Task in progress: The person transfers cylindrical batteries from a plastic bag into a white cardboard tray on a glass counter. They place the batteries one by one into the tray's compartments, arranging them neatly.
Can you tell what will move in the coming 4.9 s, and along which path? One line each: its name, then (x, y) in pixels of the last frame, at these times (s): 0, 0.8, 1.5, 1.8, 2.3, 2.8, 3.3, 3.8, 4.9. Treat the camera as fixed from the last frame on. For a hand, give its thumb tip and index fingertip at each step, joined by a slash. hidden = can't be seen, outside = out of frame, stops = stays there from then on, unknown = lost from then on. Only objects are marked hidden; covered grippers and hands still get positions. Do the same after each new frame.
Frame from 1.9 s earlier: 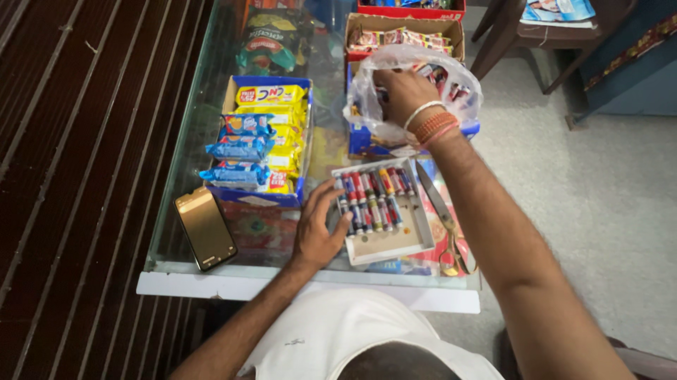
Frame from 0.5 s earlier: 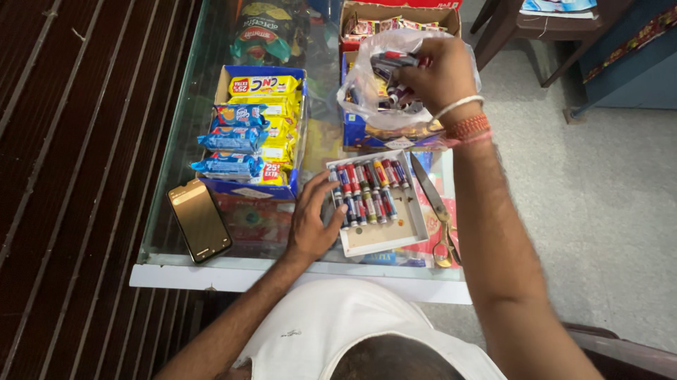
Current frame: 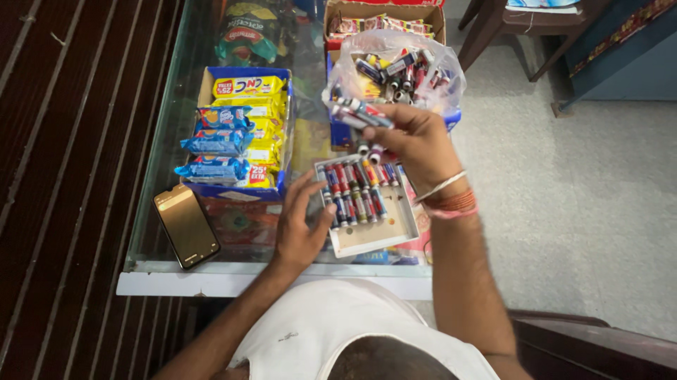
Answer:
first handful of battery-like spools: (360, 118) (335, 181) (333, 192) (333, 193) (330, 190) (330, 191) (330, 192) (338, 202) (346, 212)
blue battery-like spool: hidden hidden (359, 180) (403, 153) (400, 186) (391, 192) (390, 194) stops
left hand: (332, 206)/(322, 182) (307, 171)/(342, 174) (315, 169)/(342, 171) (313, 170)/(335, 168) (310, 170)/(332, 168) (310, 170)/(332, 169) (310, 170)/(331, 171) (325, 175)/(345, 178) (343, 185)/(360, 183)
right hand: (369, 134)/(365, 116) (345, 188)/(334, 162) (354, 195)/(353, 177) (398, 168)/(406, 149) (400, 194)/(409, 186) (392, 201)/(401, 191) (388, 204)/(401, 195) (396, 190)/(402, 189) (396, 183)/(402, 178)

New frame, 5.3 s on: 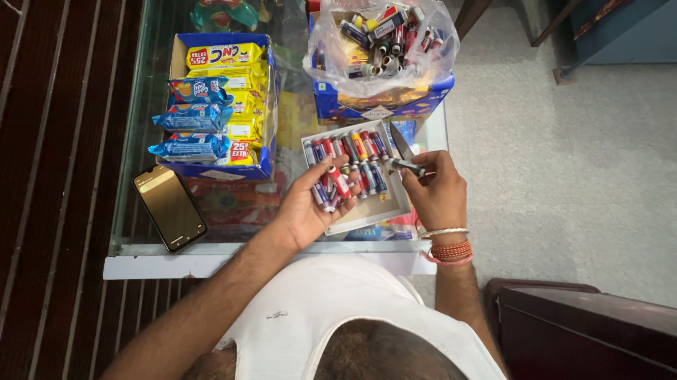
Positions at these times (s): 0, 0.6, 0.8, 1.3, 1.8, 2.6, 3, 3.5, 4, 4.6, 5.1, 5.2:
first handful of battery-like spools: (330, 188) (330, 189) (331, 188) (331, 188) (330, 189) (329, 187) (326, 187) (330, 196) (306, 179) (308, 166) stops
dark green battery-like spool: (407, 167) (402, 174) (400, 175) (393, 177) (387, 175) (385, 169) stops
red battery-like spool: hidden hidden hidden hidden hidden hidden hidden (347, 176) (364, 173) (339, 213) (332, 210) (334, 208)
left hand: (325, 161)/(344, 160) (324, 160)/(344, 162) (323, 161)/(345, 162) (324, 161)/(345, 163) (322, 161)/(344, 163) (321, 160)/(343, 161) (320, 158)/(340, 159) (331, 170)/(352, 172) (300, 151)/(320, 147) (303, 142)/(324, 137) stops
right hand: (406, 171)/(419, 161) (400, 178)/(414, 172) (397, 179)/(410, 172) (386, 185)/(403, 179) (387, 182)/(400, 175) (392, 189)/(400, 172) (390, 175)/(400, 162) (346, 187)/(356, 184) (367, 184)/(369, 172) (355, 224)/(339, 208) (351, 216)/(342, 197) (353, 216)/(346, 194)

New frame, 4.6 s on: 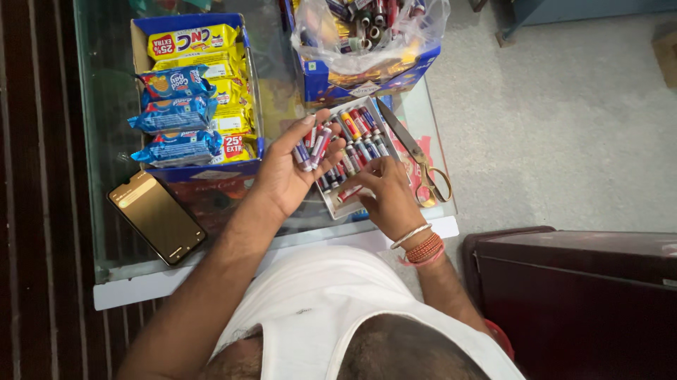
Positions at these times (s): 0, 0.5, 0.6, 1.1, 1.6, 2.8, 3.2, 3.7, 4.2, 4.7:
first handful of battery-like spools: (312, 147) (312, 150) (312, 150) (313, 150) (311, 152) (339, 167) (325, 155) (320, 155) (322, 157) (342, 164)
maroon battery-like spool: hidden hidden hidden hidden hidden (368, 159) (374, 158) (357, 194) (350, 195) (346, 196)
left hand: (307, 121)/(325, 115) (306, 123)/(326, 117) (306, 123)/(325, 116) (307, 124)/(325, 117) (304, 124)/(323, 120) (337, 162)/(357, 138) (325, 151)/(338, 125) (322, 150)/(331, 124) (324, 152)/(333, 127) (347, 162)/(361, 137)
right hand: (362, 202)/(346, 186) (356, 194)/(347, 175) (358, 194)/(350, 172) (372, 185)/(369, 178) (378, 181)/(376, 174) (373, 160)/(382, 153) (377, 170)/(376, 152) (374, 198)/(364, 181) (366, 191)/(364, 179) (339, 185)/(351, 171)

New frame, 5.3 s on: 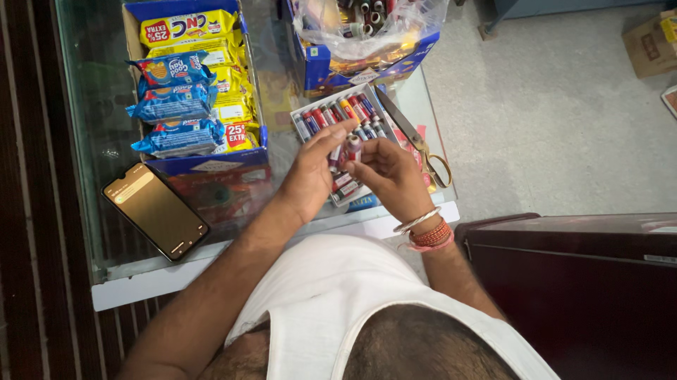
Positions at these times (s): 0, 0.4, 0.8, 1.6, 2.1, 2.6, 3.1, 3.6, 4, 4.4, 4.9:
maroon battery-like spool: (353, 148) (362, 176) (358, 191) (357, 191) (353, 193) (354, 192) (354, 191) (387, 163) (384, 163) (376, 163) (375, 164)
right hand: (351, 168)/(354, 155) (371, 183)/(360, 169) (366, 195)/(356, 184) (367, 193)/(356, 186) (369, 189)/(358, 185) (360, 192)/(360, 183) (364, 197)/(359, 183) (396, 172)/(394, 152) (392, 172)/(390, 154) (385, 171)/(381, 156) (381, 162)/(386, 150)

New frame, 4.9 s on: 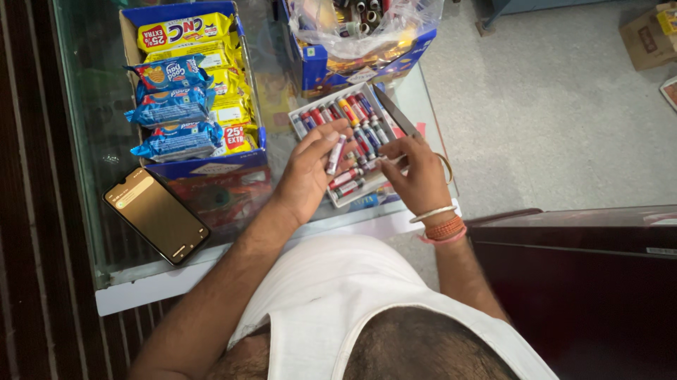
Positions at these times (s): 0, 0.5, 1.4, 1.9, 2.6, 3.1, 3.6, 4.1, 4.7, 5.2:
purple battery-like spool: (335, 154) (371, 151) (376, 176) (375, 177) (376, 176) (383, 177) stops
left hand: (330, 136)/(344, 125) (348, 146)/(367, 124) (329, 140)/(346, 121) (329, 139)/(344, 121) (330, 139)/(344, 122) (329, 141)/(340, 125) (329, 139)/(337, 123) (329, 142)/(335, 125) (318, 138)/(328, 123) (320, 140)/(331, 125)
right hand: (380, 163)/(384, 151) (373, 163)/(378, 147) (389, 185)/(377, 167) (386, 178)/(389, 160) (393, 170)/(394, 158) (418, 147)/(416, 139) (418, 142)/(417, 134) (415, 63)/(424, 38) (363, 26)/(376, 8) (365, 19)/outside

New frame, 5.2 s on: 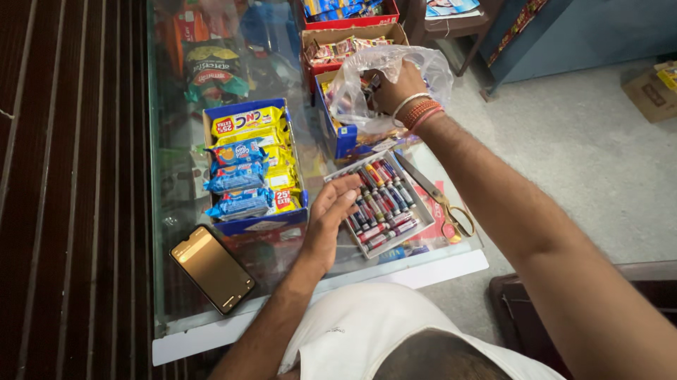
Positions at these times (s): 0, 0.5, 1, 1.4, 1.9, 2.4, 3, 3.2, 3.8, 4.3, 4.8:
second handful of battery-like spools: (372, 82) (369, 88) (406, 90) (363, 201) (366, 216) (358, 219) stops
dark red battery-like spool: hidden hidden hidden hidden (407, 179) (434, 186) (433, 192) (429, 194) (425, 196) stops
right hand: (376, 91)/(368, 78) (372, 92)/(369, 85) (408, 101)/(397, 79) (376, 214)/(359, 192) (400, 193)/(399, 176) (431, 197)/(443, 186) (436, 201)/(442, 192) (432, 202)/(439, 193) (430, 201)/(435, 199) (427, 201)/(423, 184) (425, 199)/(421, 187)

